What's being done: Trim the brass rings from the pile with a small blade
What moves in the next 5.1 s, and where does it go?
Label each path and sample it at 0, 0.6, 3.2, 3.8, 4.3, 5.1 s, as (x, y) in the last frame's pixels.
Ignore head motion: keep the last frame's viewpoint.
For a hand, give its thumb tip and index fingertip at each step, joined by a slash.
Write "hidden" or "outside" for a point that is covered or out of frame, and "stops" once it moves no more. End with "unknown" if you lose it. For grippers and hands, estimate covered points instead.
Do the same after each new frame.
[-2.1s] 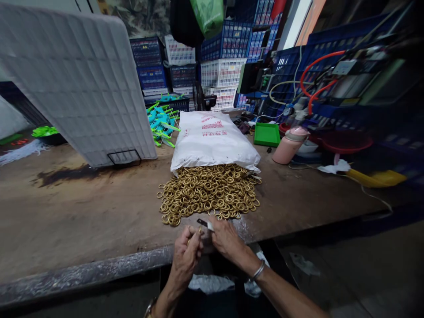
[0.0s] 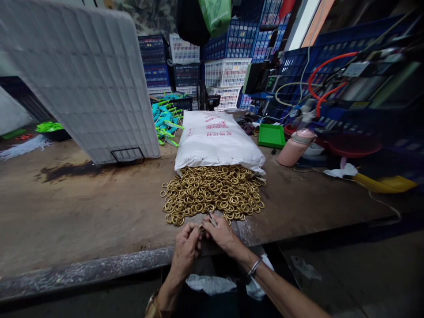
small blade with white-wrapped handle: (213, 219) (210, 223) (213, 213) (212, 218) (205, 226) (203, 214)
right hand: (204, 221)/(206, 230) (209, 227)/(207, 231) (203, 221)/(204, 223) (203, 217)/(205, 229) (213, 234)/(204, 228) (206, 219)/(207, 214)

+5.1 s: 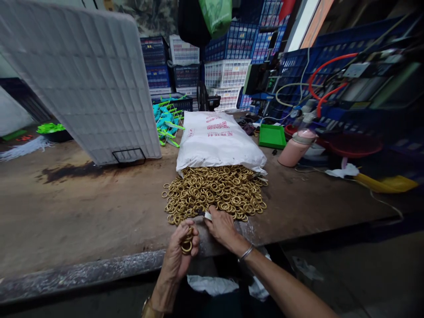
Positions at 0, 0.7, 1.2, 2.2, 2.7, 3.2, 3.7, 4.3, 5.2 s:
small blade with white-wrapped handle: (205, 215) (206, 224) (209, 220) (204, 230) (202, 230) (199, 216) (203, 215) (211, 220) (212, 220)
handful of brass rings: (187, 243) (188, 239) (189, 236) hidden hidden (185, 258) (184, 252) (191, 249) (190, 240)
brass ring: hidden (199, 226) (199, 225) (197, 228) (195, 231) (191, 235) hidden hidden hidden
left hand: (189, 225)/(191, 225) (198, 225)/(199, 230) (200, 226)/(203, 232) (198, 225)/(197, 231) (195, 228)/(194, 237) (188, 235)/(189, 243) (189, 234)/(191, 229) (194, 227)/(194, 226) (203, 231)/(203, 231)
right hand: (208, 219)/(209, 215) (204, 226)/(202, 228) (201, 220)/(205, 233) (212, 238)/(203, 234) (211, 237)/(202, 229) (207, 221)/(203, 216) (205, 217)/(204, 220) (202, 222)/(206, 235) (204, 222)/(207, 236)

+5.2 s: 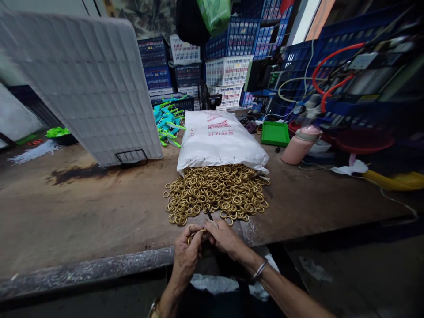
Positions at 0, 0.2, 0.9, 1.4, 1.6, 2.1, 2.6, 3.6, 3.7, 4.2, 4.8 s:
small blade with white-wrapped handle: (212, 220) (212, 220) (216, 223) (209, 231) (221, 217) (230, 221) (225, 222) (233, 228) (232, 234) (235, 236) (227, 241)
handful of brass rings: (190, 239) (190, 239) (192, 245) (192, 245) (199, 262) hidden hidden hidden hidden hidden hidden
brass ring: (203, 231) (203, 230) (205, 230) (201, 233) (215, 248) hidden hidden hidden hidden hidden hidden
brass ring: hidden hidden hidden hidden hidden hidden hidden (223, 240) (222, 241) (225, 251) (226, 248)
left hand: (203, 230)/(203, 231) (203, 229)/(202, 230) (202, 231)/(201, 236) (202, 235)/(202, 243) (213, 252)/(213, 259) (224, 259)/(224, 258) (231, 261)/(231, 265) (219, 244)/(225, 242) (223, 246)/(229, 248) (225, 250)/(227, 256) (227, 249)/(226, 257)
right hand: (204, 222)/(207, 235) (204, 222)/(207, 236) (209, 224)/(212, 234) (216, 238)/(208, 236) (224, 222)/(219, 223) (230, 225)/(231, 225) (235, 225)/(230, 224) (225, 233)/(227, 240) (225, 236)/(228, 242) (228, 237)/(229, 248) (237, 249)/(229, 244)

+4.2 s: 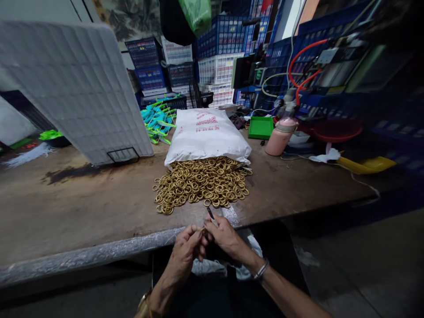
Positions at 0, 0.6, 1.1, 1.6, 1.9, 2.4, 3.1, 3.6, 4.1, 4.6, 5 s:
small blade with white-wrapped handle: (213, 218) (209, 225) (212, 205) (213, 205) (220, 204) (220, 199) (218, 200) (215, 207) (219, 202) (206, 217) (205, 214)
brass ring: hidden hidden hidden hidden (210, 207) (206, 211) (208, 212) (205, 212) (205, 214) (200, 215) (184, 212)
left hand: (202, 230)/(204, 236) (203, 229)/(203, 236) (199, 226)/(201, 229) (199, 221)/(198, 230) (200, 215)/(199, 219) (206, 211)/(207, 207) (206, 216)/(207, 210) (204, 212)/(205, 214) (203, 211)/(205, 217) (201, 211)/(200, 217) (181, 211)/(184, 215)
right hand: (206, 220)/(207, 229) (217, 232)/(211, 228) (218, 208)/(215, 204) (221, 209)/(215, 207) (214, 204)/(215, 210) (208, 206)/(211, 209) (207, 204)/(211, 210) (206, 208)/(206, 216) (209, 205)/(208, 215) (215, 223)/(206, 218) (210, 218)/(207, 214)

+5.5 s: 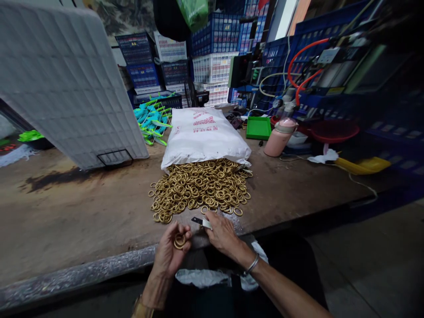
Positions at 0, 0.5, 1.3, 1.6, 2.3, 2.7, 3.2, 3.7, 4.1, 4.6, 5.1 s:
small blade with white-wrapped handle: (203, 223) (211, 220) (216, 215) (209, 227) (238, 208) (248, 207) (238, 208) (220, 216) (219, 217) (218, 218) (217, 213)
handful of brass rings: (180, 240) hidden hidden hidden (198, 245) (195, 242) (195, 242) hidden hidden hidden hidden
brass ring: hidden hidden hidden hidden hidden (238, 211) (226, 220) (212, 229) (208, 229) (207, 228) (207, 225)
left hand: (181, 222)/(182, 230) (201, 224)/(200, 234) (201, 221)/(203, 228) (201, 221)/(200, 229) (201, 223)/(204, 231) (199, 223)/(201, 223) (200, 225)/(201, 229) (211, 232)/(211, 224) (209, 230)/(212, 231) (208, 226)/(210, 238) (205, 223)/(207, 234)
right hand: (208, 225)/(204, 222) (203, 219)/(205, 226) (208, 216)/(208, 225) (213, 233)/(206, 232) (238, 213)/(234, 211) (245, 209)/(245, 211) (240, 211)/(239, 209) (213, 225)/(212, 226) (209, 221)/(211, 229) (209, 220)/(210, 233) (208, 216)/(209, 232)

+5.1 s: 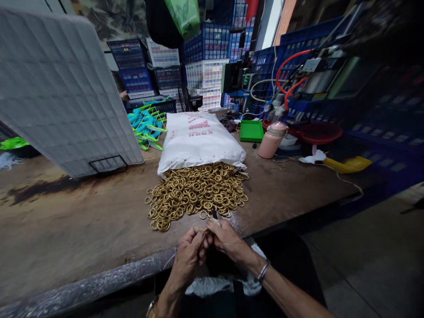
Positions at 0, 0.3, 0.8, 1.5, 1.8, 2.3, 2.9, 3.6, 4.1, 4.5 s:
small blade with white-wrapped handle: (216, 218) (214, 219) (206, 235) (206, 235) (206, 235) (209, 222) (199, 221) (200, 221) (205, 225) (204, 226)
brass ring: (206, 231) (204, 232) (202, 233) (200, 232) (198, 235) (198, 234) hidden hidden hidden hidden
brass ring: (203, 215) (203, 215) (203, 215) (203, 215) (203, 215) (203, 215) hidden hidden (198, 227) (194, 232)
left hand: (205, 230)/(207, 240) (201, 230)/(203, 240) (199, 231)/(199, 237) (198, 232)/(198, 237) (198, 233)/(197, 241) (195, 236)/(195, 243) (187, 233)/(190, 229) (190, 233)/(192, 231) (191, 229)/(192, 228) (195, 231)/(196, 238)
right hand: (207, 222)/(208, 238) (205, 221)/(206, 235) (209, 238)/(204, 239) (216, 241)/(206, 235) (215, 242)/(206, 238) (218, 230)/(210, 225) (207, 226)/(204, 219) (207, 225)/(205, 220) (203, 228)/(202, 228) (195, 225)/(199, 234)

